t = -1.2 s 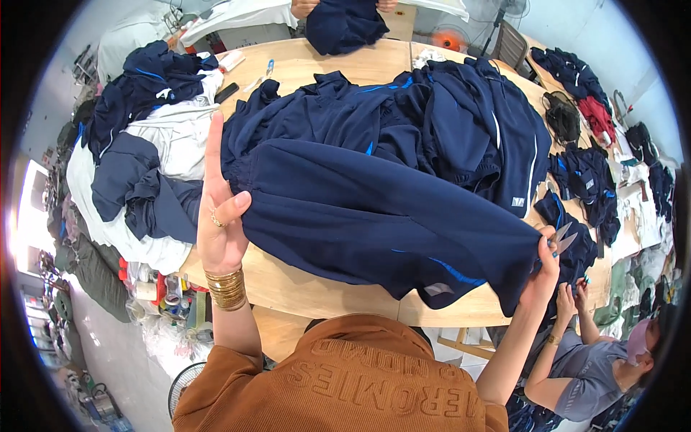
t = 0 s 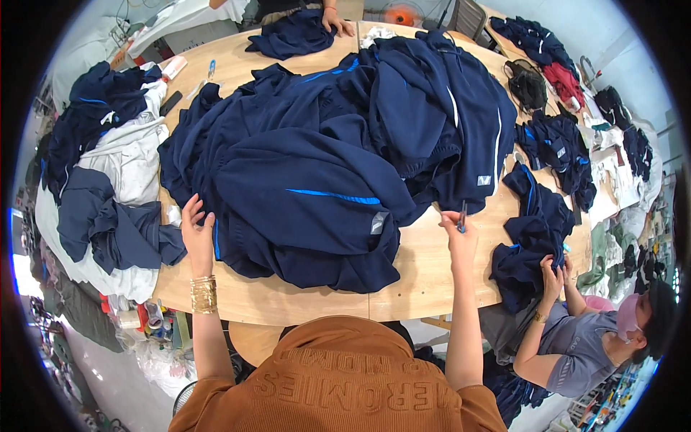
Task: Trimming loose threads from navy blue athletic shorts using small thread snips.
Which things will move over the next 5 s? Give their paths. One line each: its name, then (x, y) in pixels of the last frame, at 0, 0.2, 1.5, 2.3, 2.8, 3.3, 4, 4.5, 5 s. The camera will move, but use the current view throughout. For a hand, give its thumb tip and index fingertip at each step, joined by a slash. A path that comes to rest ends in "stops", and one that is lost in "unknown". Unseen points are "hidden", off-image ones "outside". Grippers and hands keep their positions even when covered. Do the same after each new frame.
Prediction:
navy shorts with blue stripe: (308, 194) (308, 194) (322, 218) (322, 215) (309, 210) (333, 241) (351, 239) (350, 244) (343, 223)
small blue-handled thread snips: (462, 218) (417, 220) (459, 229) (462, 231) (466, 225) (408, 229) (573, 173) (528, 172) (591, 177)
left hand: (212, 215)/(197, 194) (295, 229)/(294, 218) (253, 212)/(280, 210) (266, 225)/(287, 225) (233, 193)/(221, 185) (347, 235)/(345, 207) (221, 196)/(199, 207) (241, 255)/(265, 219) (143, 166)/(149, 171)
right hand: (443, 217)/(442, 213) (418, 217)/(422, 197) (457, 207)/(452, 222) (461, 210)/(456, 216) (449, 220)/(448, 216) (366, 223)/(380, 204) (547, 156)/(546, 158) (482, 185)/(484, 172) (565, 171)/(567, 169)

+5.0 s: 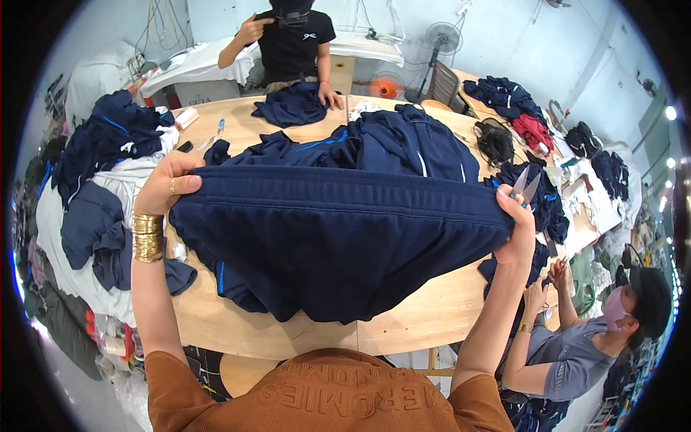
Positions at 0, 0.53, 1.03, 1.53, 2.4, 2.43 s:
navy shorts with blue stripe: (340, 238) (352, 242) (333, 211) (323, 230) (332, 231) (331, 230)
small blue-handled thread snips: (521, 191) (529, 196) (484, 133) (411, 304) (397, 271) (393, 271)
left hand: (199, 181)/(194, 190) (193, 175)/(196, 181) (262, 121)/(255, 118) (286, 279)/(289, 276) (355, 279)/(357, 278) (351, 275)/(353, 277)
right hand: (499, 192)/(501, 191) (505, 196)/(507, 200) (469, 130)/(472, 129) (401, 301)/(403, 289) (373, 280)/(380, 272) (373, 281)/(380, 273)

